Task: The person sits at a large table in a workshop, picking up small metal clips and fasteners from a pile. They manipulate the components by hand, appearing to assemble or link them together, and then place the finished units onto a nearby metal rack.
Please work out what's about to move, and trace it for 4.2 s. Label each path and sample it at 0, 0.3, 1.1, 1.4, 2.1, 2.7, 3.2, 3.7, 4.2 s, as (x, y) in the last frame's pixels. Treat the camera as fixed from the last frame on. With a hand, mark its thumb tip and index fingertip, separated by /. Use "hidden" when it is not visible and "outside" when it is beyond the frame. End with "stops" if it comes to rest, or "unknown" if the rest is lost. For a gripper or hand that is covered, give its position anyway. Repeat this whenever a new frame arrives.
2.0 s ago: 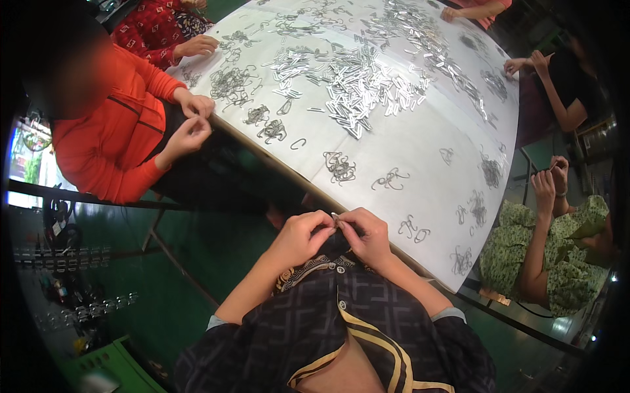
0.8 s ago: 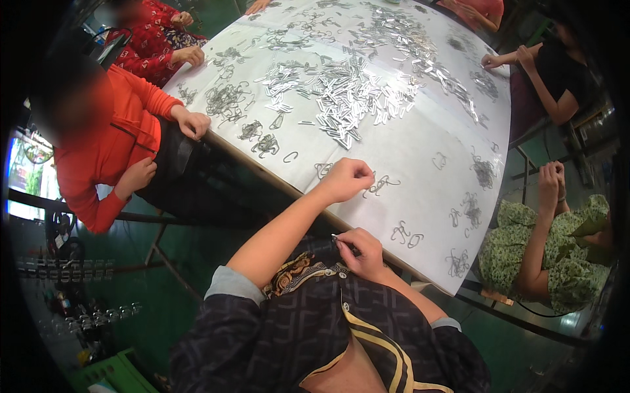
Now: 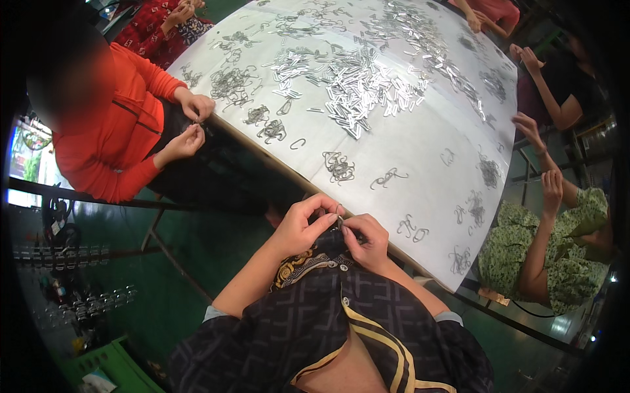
metal link chain: (340, 225) (333, 220) (332, 216) (335, 220) (335, 221) (337, 217) (336, 212) (336, 223) (342, 230)
handful of flat metal links: hidden hidden (352, 108) (364, 135) (372, 140) stops
flat metal link: hidden hidden hidden hidden (390, 152) (352, 183) (337, 206) hidden hidden
left hand: (334, 216)/(335, 212) (329, 216)/(330, 214) (326, 216)/(328, 213) (330, 219)/(332, 215) (332, 220)/(333, 217) (333, 216)/(334, 213) (332, 221)/(330, 215) (342, 191)/(343, 189) (367, 180)/(368, 180)
right hand: (344, 230)/(344, 224) (374, 187)/(394, 167) (345, 120)/(342, 106) (367, 141)/(366, 128) (392, 155)/(396, 151) (352, 188)/(352, 183) (342, 208)/(341, 204) (338, 225)/(339, 221) (343, 231)/(344, 225)

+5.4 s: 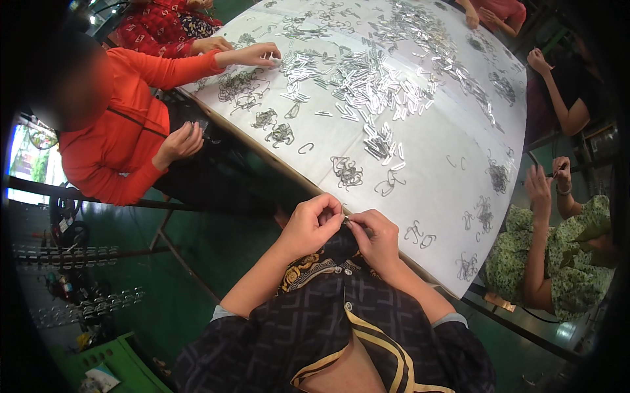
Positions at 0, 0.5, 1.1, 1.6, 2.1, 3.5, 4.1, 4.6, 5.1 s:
flat metal link: hidden hidden (399, 159) (360, 199) (349, 218) hidden hidden hidden hidden
C-shaped wire hook: hidden hidden hidden hidden hidden hidden (382, 180) (345, 215) (350, 217)
left hand: (340, 216)/(336, 215) (336, 220)/(337, 216) (336, 219)/(340, 215) (345, 221)/(346, 217) (343, 230)/(340, 225) (382, 191)/(379, 189) (375, 185)/(372, 182) (339, 222)/(337, 219) (344, 225)/(342, 222)
right hand: (351, 223)/(352, 218) (374, 203)/(375, 201) (407, 172)/(401, 162) (364, 201)/(362, 199) (352, 221)/(352, 215) (357, 235)/(357, 230) (358, 233)/(358, 229) (355, 228)/(355, 223) (355, 229)/(356, 224)

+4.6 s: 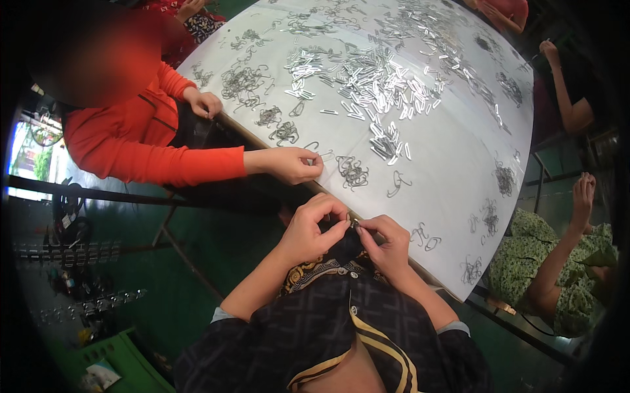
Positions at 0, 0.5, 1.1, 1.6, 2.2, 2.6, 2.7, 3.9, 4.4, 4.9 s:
flat metal link: hidden hidden hidden hidden hidden (379, 171) (362, 191) (354, 223) hidden hidden
left hand: (344, 224)/(341, 221) (349, 227)/(346, 224) (349, 227)/(356, 220) (343, 231)/(354, 225) (348, 233)/(353, 228) (345, 230)/(350, 225) (345, 227)/(349, 222) (361, 190)/(363, 186) (397, 188)/(396, 188) (389, 175)/(389, 173)
right hand: (360, 230)/(360, 225) (360, 231)/(361, 226) (360, 234)/(361, 228) (408, 155)/(412, 153) (413, 156)/(412, 155) (382, 172)/(379, 174) (365, 193)/(362, 194) (359, 231)/(359, 226) (364, 237)/(363, 233) (365, 233)/(364, 229)

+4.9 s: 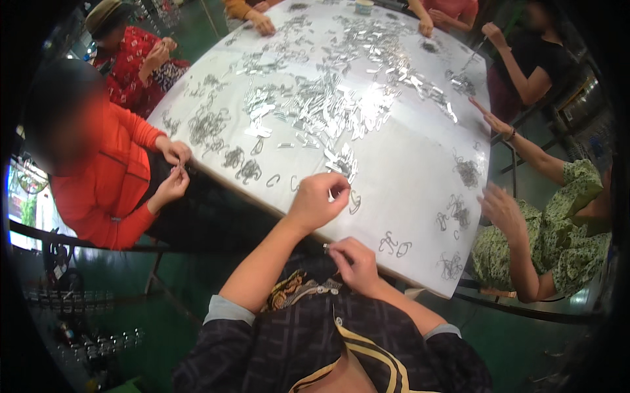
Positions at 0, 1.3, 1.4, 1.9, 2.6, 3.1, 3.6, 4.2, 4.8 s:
metal link chain: (327, 249) (313, 244) (313, 245) (322, 243) (321, 248) (322, 253) (326, 248) (325, 242) (320, 244)
C-shaped wire hook: (350, 190) (314, 239) (314, 239) hidden hidden hidden hidden hidden hidden
flat metal link: hidden (357, 168) (362, 166) (330, 214) (321, 244) hidden hidden hidden hidden
C-shaped wire hook: hidden hidden hidden hidden (353, 197) (359, 198) (343, 194) (317, 234) hidden
left hand: (345, 193)/(346, 192) (310, 245)/(312, 241) (310, 246)/(311, 242) (318, 245)/(319, 241) (313, 226)/(315, 220) (349, 209)/(348, 208) (338, 203)/(338, 199) (318, 241)/(316, 237) (316, 243)/(316, 240)
right hand: (334, 251)/(331, 247) (356, 173)/(359, 164) (361, 171)/(363, 163) (333, 218)/(331, 217) (327, 250)/(326, 246) (329, 256)/(327, 253) (330, 253)/(330, 247) (329, 245)/(330, 241) (357, 185)/(364, 181)

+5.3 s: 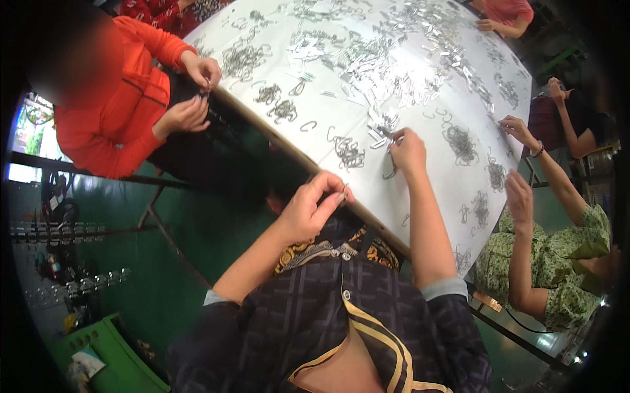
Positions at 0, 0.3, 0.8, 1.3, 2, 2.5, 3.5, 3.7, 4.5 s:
metal link chain: (344, 197) (335, 190) (349, 201) (359, 207) (361, 219) (361, 220) (362, 217) (364, 218) (359, 206)
flat metal link: (387, 133) (392, 138) (369, 172) (363, 196) hidden hidden hidden hidden hidden
C-shaped wire hook: (390, 173) (390, 173) (390, 173) (390, 173) hidden hidden hidden hidden (361, 193)
left hand: (339, 196)/(338, 193) (331, 191)/(333, 187) (346, 199)/(347, 196) (352, 208)/(351, 203) (381, 182)/(381, 179) (375, 171)/(377, 168) (384, 177)/(386, 175) (384, 166)/(386, 163) (354, 200)/(354, 194)
right hand: (393, 147)/(396, 142) (398, 146)/(397, 138) (372, 171)/(372, 169) (366, 198)/(369, 193) (364, 224)/(369, 219) (363, 223)/(367, 219) (364, 222)/(368, 217) (365, 222)/(367, 218) (363, 208)/(366, 200)

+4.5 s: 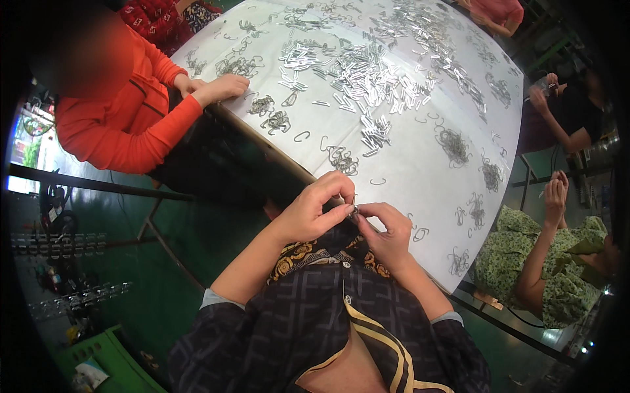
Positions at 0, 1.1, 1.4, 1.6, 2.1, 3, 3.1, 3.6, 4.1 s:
metal link chain: (353, 213) (329, 199) (348, 205) (350, 208) (353, 209) (359, 216) (363, 213) (356, 211) (322, 190)
flat metal link: hidden (384, 144) (365, 177) (356, 195) (353, 205) hidden hidden hidden hidden
C-shaped wire hook: (378, 182) (378, 182) (378, 182) (378, 182) (378, 182) (384, 174) (376, 176) (359, 193) hidden
left hand: (348, 208)/(348, 202) (323, 199)/(327, 193) (344, 204)/(345, 200) (347, 208)/(346, 204) (343, 212)/(346, 202) (375, 178)/(374, 177) (370, 181)/(369, 179) (352, 198)/(352, 195) (314, 185)/(318, 179)
right hand: (358, 215)/(361, 207) (381, 150)/(382, 148) (368, 180)/(364, 177) (362, 196)/(361, 193) (358, 212)/(360, 207) (363, 221)/(365, 217) (365, 217)/(367, 213) (362, 208)/(364, 204) (362, 182)/(362, 178)

